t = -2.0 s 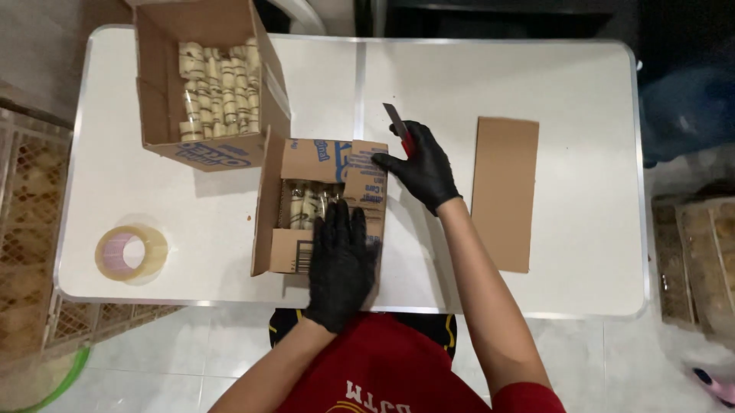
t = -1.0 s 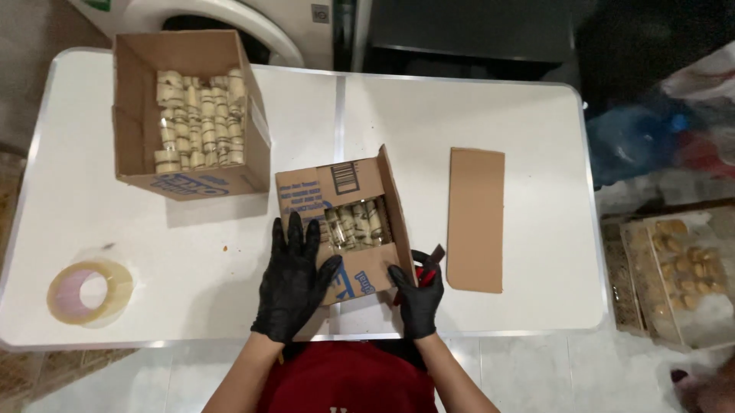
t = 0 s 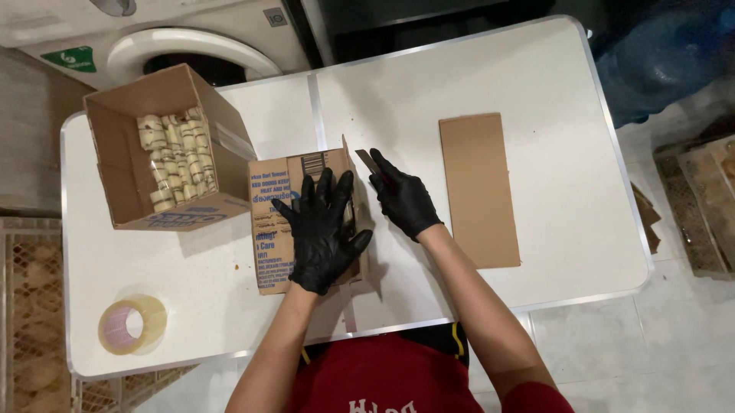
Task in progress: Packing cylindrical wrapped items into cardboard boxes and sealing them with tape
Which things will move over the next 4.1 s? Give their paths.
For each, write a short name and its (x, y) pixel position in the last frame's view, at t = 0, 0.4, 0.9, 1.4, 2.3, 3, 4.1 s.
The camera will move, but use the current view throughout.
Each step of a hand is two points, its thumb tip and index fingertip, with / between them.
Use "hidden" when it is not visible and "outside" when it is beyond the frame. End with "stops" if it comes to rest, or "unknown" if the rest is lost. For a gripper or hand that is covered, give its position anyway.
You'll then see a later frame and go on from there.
small Oreo cardboard box with flaps: (305, 220) (306, 216) (303, 218) (302, 218) (307, 218) (309, 218) (302, 140)
red utility knife: (379, 174) (373, 166) (371, 168) (377, 188) (395, 308) (402, 259) (402, 259)
long cardboard sheet: (479, 190) (479, 190) (479, 190) (479, 190) (479, 190) (479, 190) (448, 227)
left hand: (374, 232)/(348, 175) (369, 231)/(354, 176) (363, 233)/(352, 177) (357, 229)/(350, 176) (343, 221)/(339, 179) (340, 259)/(317, 224) (327, 190)/(303, 162)
right hand: (373, 181)/(372, 155) (362, 171)/(357, 147) (367, 172)/(360, 148) (376, 193)/(364, 169) (391, 294)/(381, 269) (409, 232)/(428, 207) (490, 244)/(491, 231)

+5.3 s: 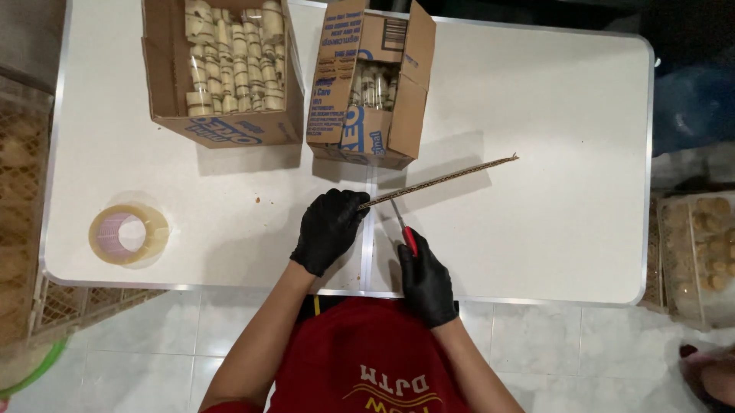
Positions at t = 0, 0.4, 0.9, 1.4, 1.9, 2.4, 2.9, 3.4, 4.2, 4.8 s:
red utility knife: (409, 237) (401, 234) (397, 230) (392, 222) (388, 214) (388, 214) (389, 214) (390, 223) (404, 229) (399, 222)
long cardboard sheet: (431, 184) (436, 185) (438, 184) (431, 189) (443, 181) (445, 189) (444, 181) (446, 185) (446, 178) (444, 173)
left hand: (368, 210)/(365, 198) (372, 210)/(365, 205) (365, 212)/(374, 201) (369, 226)/(378, 210) (378, 210)/(372, 193) (381, 215)/(386, 207) (389, 209)/(378, 204) (384, 207)/(375, 211) (379, 206)/(383, 187) (375, 214)/(380, 189)
right hand: (403, 248)/(408, 229) (396, 251)/(404, 223) (391, 250)/(399, 236) (388, 241)/(393, 225) (384, 231)/(391, 218) (380, 241)/(389, 216) (378, 238)/(387, 211) (383, 245)/(389, 220) (396, 242)/(403, 225) (390, 238)/(398, 217)

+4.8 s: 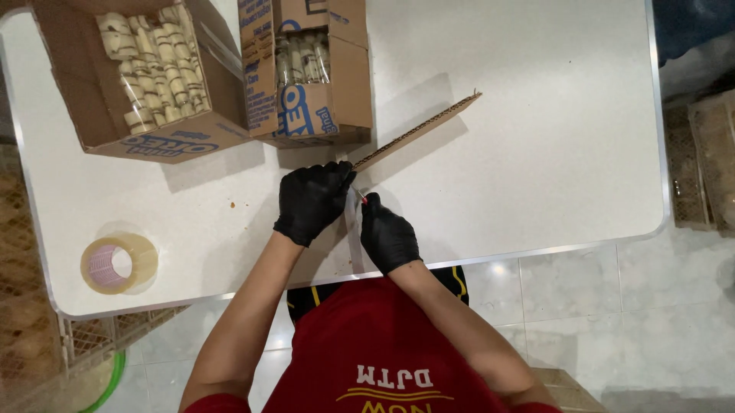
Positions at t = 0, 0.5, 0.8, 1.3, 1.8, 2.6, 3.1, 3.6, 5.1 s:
small Oreo cardboard box with flaps: (305, 63) (305, 63) (305, 63) (305, 63) (305, 63) (305, 63) (305, 63) (307, 95) (352, 199)
red utility knife: (364, 200) (355, 198) (382, 203) (431, 213) (486, 224) (433, 174) (451, 169) stops
long cardboard sheet: (411, 135) (421, 146) (438, 151) (531, 159) (492, 153) (483, 151) (492, 139) stops
small cardboard rectangle: hidden hidden hidden hidden (415, 264) (269, 222) (234, 218) (234, 218) (365, 196)
left hand: (349, 194)/(348, 167) (357, 193)/(354, 182) (369, 205)/(364, 190) (406, 242)/(403, 228) (415, 240)/(408, 214) (257, 223)/(233, 196) (186, 244)/(148, 229) (118, 256)/(57, 262) (335, 261)/(266, 220)
right hand: (366, 216)/(373, 192) (363, 216)/(370, 191) (371, 223)/(374, 202) (401, 205)/(411, 201) (483, 187)/(491, 194) (451, 168)/(466, 170) (330, 5)/outside (304, 67)/outside (368, 181)/(380, 157)

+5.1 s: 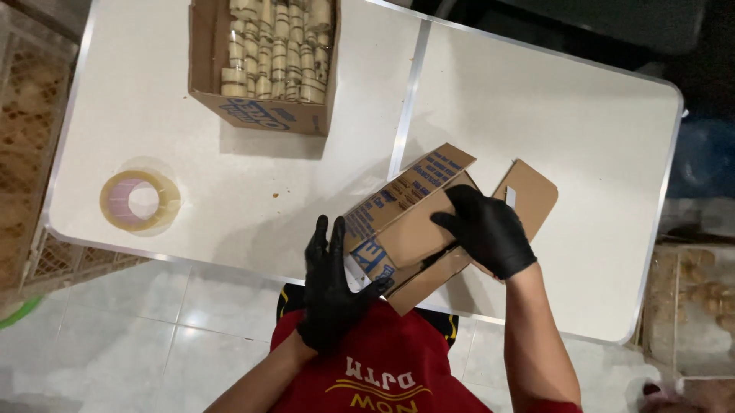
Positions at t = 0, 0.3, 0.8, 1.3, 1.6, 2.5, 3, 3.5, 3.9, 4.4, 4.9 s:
small Oreo cardboard box with flaps: (413, 229) (408, 223) (428, 201) stops
small cardboard rectangle: (418, 229) (415, 227) (430, 203) stops
roll of clear packing tape: (140, 201) (140, 201) (140, 201) (140, 201) (140, 201) (193, 202) (383, 268) (430, 254) (465, 275) (465, 238) (464, 246)
left hand: (390, 281)/(340, 222) (395, 260)/(331, 210) (393, 266)/(398, 202) (396, 251)/(401, 217) (396, 250)/(401, 217) (215, 220)/(183, 175) (361, 244)/(372, 221) (412, 202)/(415, 203) (411, 107)/(409, 113) (400, 126)/(399, 130) (416, 142)/(422, 146)
right hand: (431, 219)/(444, 201) (445, 208)/(466, 208) (471, 221)/(482, 201) (457, 206)/(475, 191) (454, 197)/(469, 188) (482, 246)/(472, 242) (390, 288)/(386, 283) (423, 297)/(440, 269) (463, 299)/(465, 271) (462, 249)/(460, 230) (457, 255)/(453, 238)

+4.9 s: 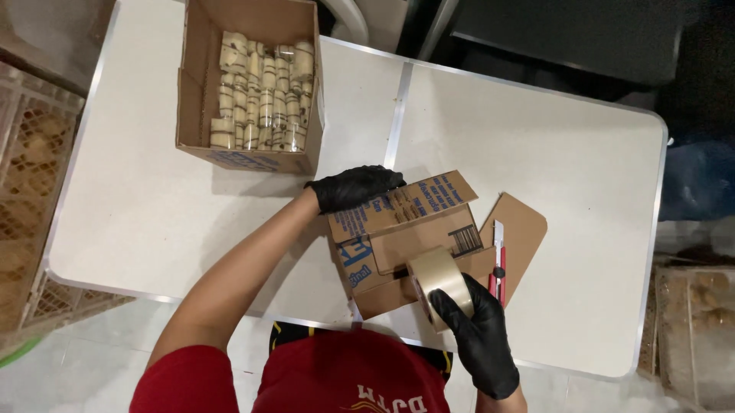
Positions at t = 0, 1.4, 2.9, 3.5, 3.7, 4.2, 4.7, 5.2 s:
small Oreo cardboard box with flaps: (405, 241) (414, 244) (393, 167) stops
red utility knife: (498, 266) (498, 266) (498, 266) (495, 265) (487, 262) (471, 256) (418, 251) (427, 250)
roll of clear packing tape: (440, 287) (434, 314) (404, 295) (403, 298) (401, 292) (387, 299) (384, 301) (355, 305)
left hand: (394, 183)/(405, 183) (407, 281)/(414, 223) (405, 223)/(415, 197) (401, 271)/(381, 248) (405, 278)/(395, 258) (400, 280)/(393, 260) (397, 281)/(392, 264) (367, 284)/(361, 267)
right hand: (435, 295)/(432, 278) (419, 304)/(429, 301) (404, 298)/(405, 279) (485, 277)/(504, 265) (485, 275)/(494, 265) (476, 281)/(481, 252) (436, 258)/(436, 248) (441, 254)/(437, 241)

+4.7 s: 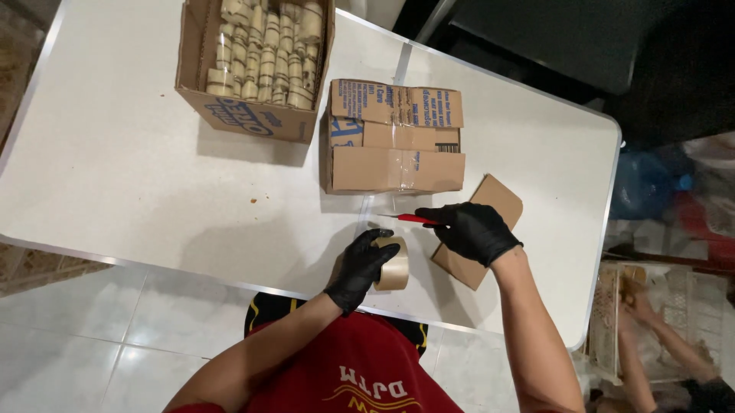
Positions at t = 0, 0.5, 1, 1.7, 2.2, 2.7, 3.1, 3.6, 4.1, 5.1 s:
small Oreo cardboard box with flaps: (395, 138) (395, 138) (395, 138) (395, 138) (395, 138) (408, 163) (420, 191) stops
red utility knife: (419, 219) (419, 223) (435, 210) (444, 229) (486, 223) stops
roll of clear packing tape: (390, 263) (361, 268) (343, 255) (340, 260) (349, 256) (355, 276) (399, 262) (440, 234) (443, 212) (444, 214)
left hand: (398, 247)/(390, 233) (368, 250)/(359, 235) (348, 238)/(334, 221) (350, 240)/(346, 231) (358, 278)/(358, 271) (363, 274)/(361, 273) (392, 234)/(403, 220) (415, 91)/(412, 88) (407, 99)/(400, 99) (403, 110)/(415, 112)
right hand: (434, 227)/(432, 219) (431, 228)/(428, 216) (388, 200)/(374, 198) (446, 231)/(444, 220) (471, 123)/(478, 116) (463, 169)/(474, 172) (424, 275)/(444, 240) (443, 220)/(444, 212) (430, 208)/(445, 194) (437, 212)/(445, 202)

